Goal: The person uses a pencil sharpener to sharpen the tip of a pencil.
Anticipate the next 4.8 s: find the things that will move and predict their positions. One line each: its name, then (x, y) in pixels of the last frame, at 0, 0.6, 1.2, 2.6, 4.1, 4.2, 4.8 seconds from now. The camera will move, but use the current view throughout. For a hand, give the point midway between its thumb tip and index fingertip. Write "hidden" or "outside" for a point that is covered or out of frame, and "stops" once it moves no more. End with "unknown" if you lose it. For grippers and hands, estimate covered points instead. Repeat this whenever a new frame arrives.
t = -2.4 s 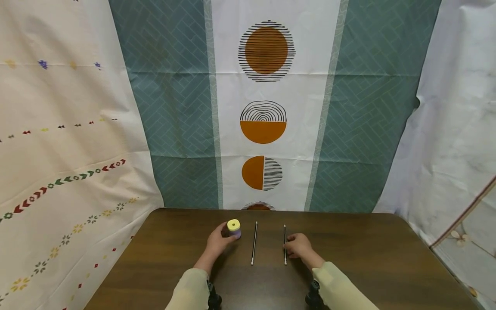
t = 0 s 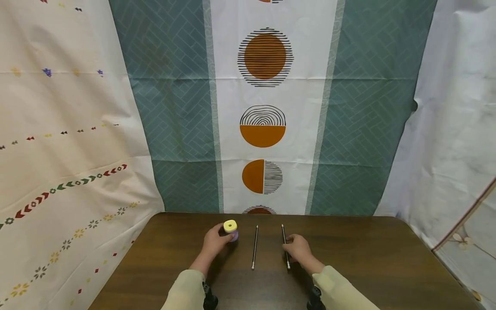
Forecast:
purple and yellow pencil sharpener: (231, 230) (229, 229) (229, 227) (230, 231) (243, 250) (243, 251) (251, 255)
black pencil: (285, 246) (285, 245) (290, 244) (300, 245) (305, 257) (305, 257) (299, 262)
left hand: (227, 231) (224, 231) (225, 229) (226, 234) (241, 255) (243, 256) (251, 258)
right hand: (283, 245) (284, 243) (288, 244) (295, 244) (301, 257) (300, 258) (297, 263)

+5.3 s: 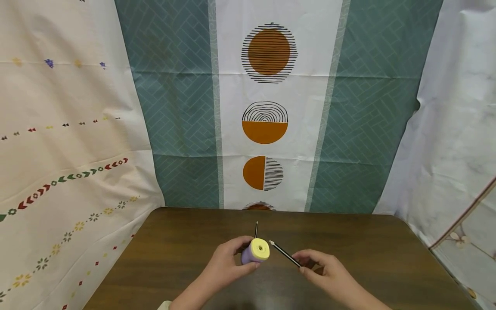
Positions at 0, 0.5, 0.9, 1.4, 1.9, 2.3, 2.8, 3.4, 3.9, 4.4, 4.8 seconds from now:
purple and yellow pencil sharpener: (256, 252) (258, 255) (256, 257) (255, 258) (256, 260) (258, 260) (257, 258) (260, 263) (256, 252) (258, 254) (259, 255)
black pencil: (297, 263) (295, 266) (296, 264) (294, 259) (292, 261) (290, 262) (289, 256) (291, 263) (287, 250) (289, 254) (290, 256)
left hand: (256, 255) (259, 258) (257, 260) (257, 262) (260, 263) (262, 263) (259, 255) (265, 267) (260, 250) (263, 257) (264, 258)
right hand: (293, 265) (292, 267) (293, 265) (291, 262) (287, 261) (283, 264) (283, 256) (280, 270) (280, 249) (280, 258) (281, 262)

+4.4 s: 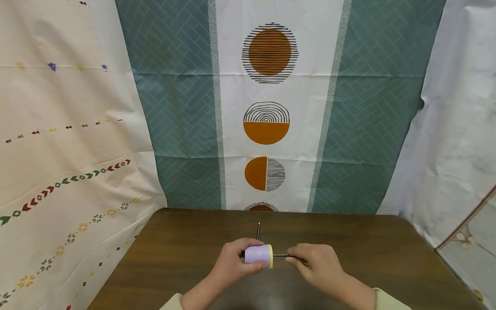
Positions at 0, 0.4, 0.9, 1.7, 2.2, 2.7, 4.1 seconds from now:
purple and yellow pencil sharpener: (259, 256) (260, 257) (259, 258) (264, 268) (259, 258) (263, 260) (257, 257)
black pencil: (291, 256) (292, 257) (290, 256) (295, 269) (291, 254) (295, 259) (289, 253)
left hand: (264, 258) (265, 260) (263, 252) (271, 270) (263, 253) (268, 259) (262, 254)
right hand: (281, 259) (283, 263) (286, 253) (287, 274) (287, 255) (288, 260) (284, 254)

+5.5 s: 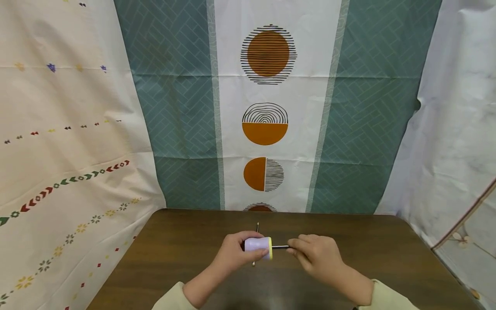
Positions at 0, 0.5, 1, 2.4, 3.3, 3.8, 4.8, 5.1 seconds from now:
purple and yellow pencil sharpener: (259, 248) (260, 253) (259, 256) (262, 254) (260, 254) (263, 259) (259, 254) (263, 262)
black pencil: (290, 246) (291, 255) (290, 253) (292, 251) (292, 251) (295, 258) (291, 250) (293, 264)
left hand: (263, 248) (265, 255) (264, 251) (267, 252) (265, 249) (269, 262) (266, 252) (269, 264)
right hand: (283, 250) (283, 259) (285, 251) (286, 251) (290, 246) (285, 265) (284, 253) (284, 268)

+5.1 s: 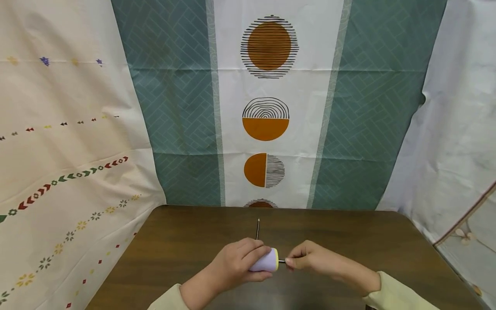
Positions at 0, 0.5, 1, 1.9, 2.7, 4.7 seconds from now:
black pencil: (294, 263) (292, 249) (295, 257) (293, 254) (294, 247) (293, 267)
left hand: (269, 262) (264, 248) (270, 260) (267, 251) (270, 254) (270, 268)
right hand: (285, 267) (285, 248) (285, 262) (288, 253) (285, 252) (286, 275)

